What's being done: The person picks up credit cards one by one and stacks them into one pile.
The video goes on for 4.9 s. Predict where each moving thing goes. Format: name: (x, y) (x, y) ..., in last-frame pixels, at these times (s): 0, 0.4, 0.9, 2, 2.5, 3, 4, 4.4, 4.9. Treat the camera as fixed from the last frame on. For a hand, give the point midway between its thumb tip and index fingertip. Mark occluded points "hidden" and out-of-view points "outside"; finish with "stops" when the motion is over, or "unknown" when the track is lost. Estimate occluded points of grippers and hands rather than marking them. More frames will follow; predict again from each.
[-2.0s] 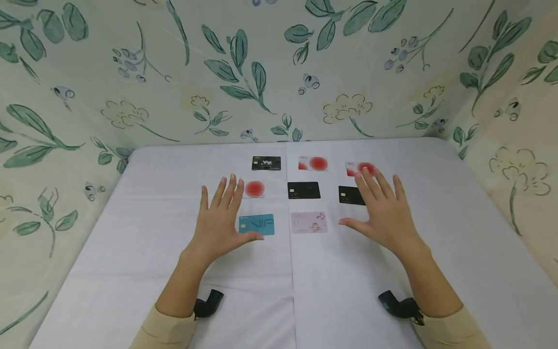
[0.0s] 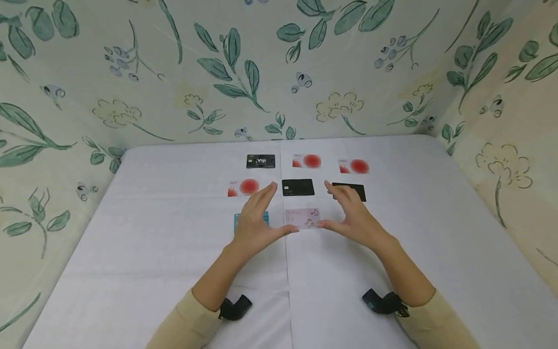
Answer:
pink floral card: (303, 218) (303, 218) (303, 218) (303, 219) (304, 217) (303, 222) (296, 236) (293, 242) (292, 248)
left hand: (292, 209) (298, 211) (297, 218) (295, 220) (295, 220) (296, 224) (287, 239) (284, 246) (282, 250)
right hand: (326, 206) (323, 209) (320, 217) (321, 219) (322, 219) (321, 224) (313, 238) (311, 246) (310, 250)

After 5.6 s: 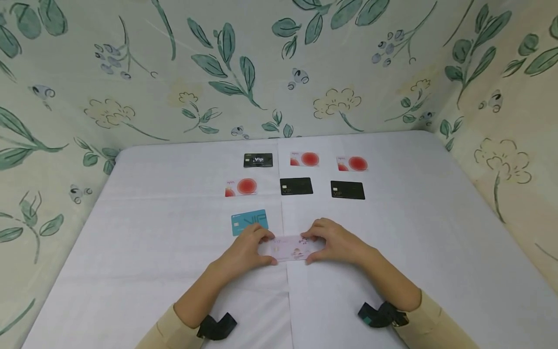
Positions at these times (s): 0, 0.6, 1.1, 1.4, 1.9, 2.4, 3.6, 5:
left hand: (280, 252) (277, 246) (268, 232) (264, 229) (254, 222) (244, 219) (238, 223) (238, 222)
right hand: (308, 251) (306, 242) (296, 231) (289, 226) (280, 218) (270, 217) stops

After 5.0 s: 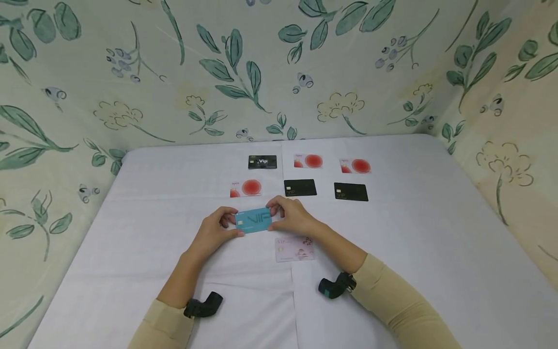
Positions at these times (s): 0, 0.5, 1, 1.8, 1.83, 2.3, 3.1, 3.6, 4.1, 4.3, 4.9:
blue VIP card: (254, 220) (254, 218) (255, 218) (261, 219) (262, 219) (267, 221) (280, 230) (289, 236) (292, 241) (294, 243) (294, 248)
left hand: (244, 223) (245, 220) (245, 220) (251, 224) (251, 224) (255, 226) (268, 236) (277, 241) (281, 246) (282, 248) (283, 252)
right hand: (271, 218) (271, 219) (271, 219) (279, 220) (280, 221) (285, 222) (300, 232) (309, 238) (313, 244) (313, 247) (313, 250)

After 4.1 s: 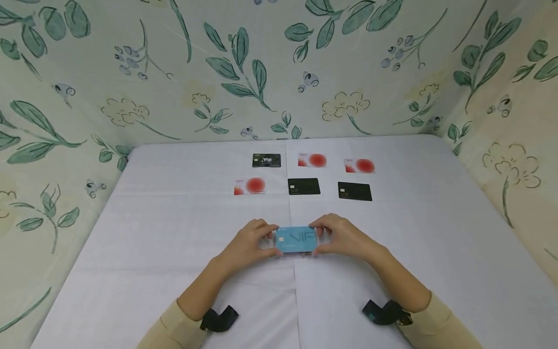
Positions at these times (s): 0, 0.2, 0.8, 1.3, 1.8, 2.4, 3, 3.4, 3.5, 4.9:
left hand: (284, 244) (286, 246) (286, 250) (286, 250) (286, 250) (285, 244) (282, 228) (284, 219) (285, 217) (289, 194)
right hand: (316, 242) (317, 245) (316, 249) (317, 250) (317, 249) (312, 244) (311, 229) (311, 219) (312, 217) (319, 193)

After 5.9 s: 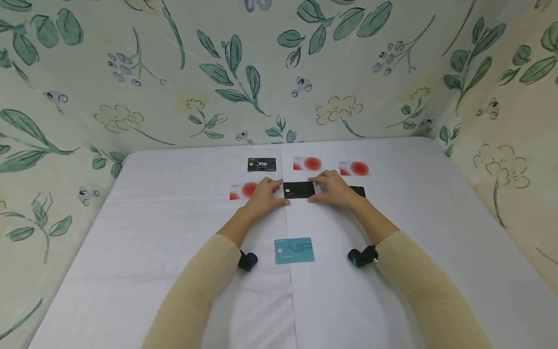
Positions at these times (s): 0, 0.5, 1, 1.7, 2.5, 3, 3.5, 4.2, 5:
plain black chip card: (299, 190) (299, 191) (299, 191) (298, 190) (298, 187) (298, 188) (298, 193) (295, 197) (293, 200)
left hand: (291, 191) (291, 190) (292, 191) (291, 191) (291, 189) (291, 192) (290, 196) (286, 199) (282, 208)
right hand: (313, 190) (315, 191) (315, 192) (313, 191) (313, 190) (314, 190) (314, 194) (314, 198) (315, 206)

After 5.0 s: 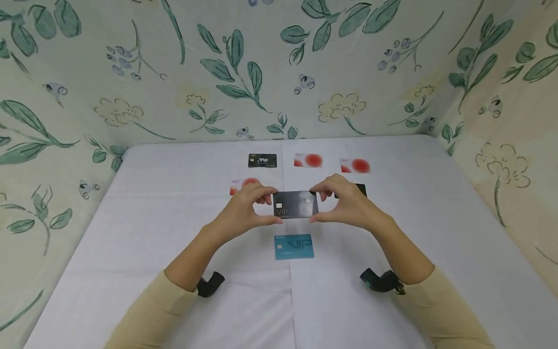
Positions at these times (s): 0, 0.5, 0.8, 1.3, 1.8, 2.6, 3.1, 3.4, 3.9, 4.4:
plain black chip card: (296, 205) (296, 217) (296, 225) (297, 234) (296, 239) (295, 242) (294, 245) stops
left hand: (284, 210) (284, 224) (283, 232) (284, 242) (284, 244) (284, 247) stops
right hand: (317, 208) (319, 221) (318, 230) (318, 240) (316, 244) (314, 247) (312, 249) stops

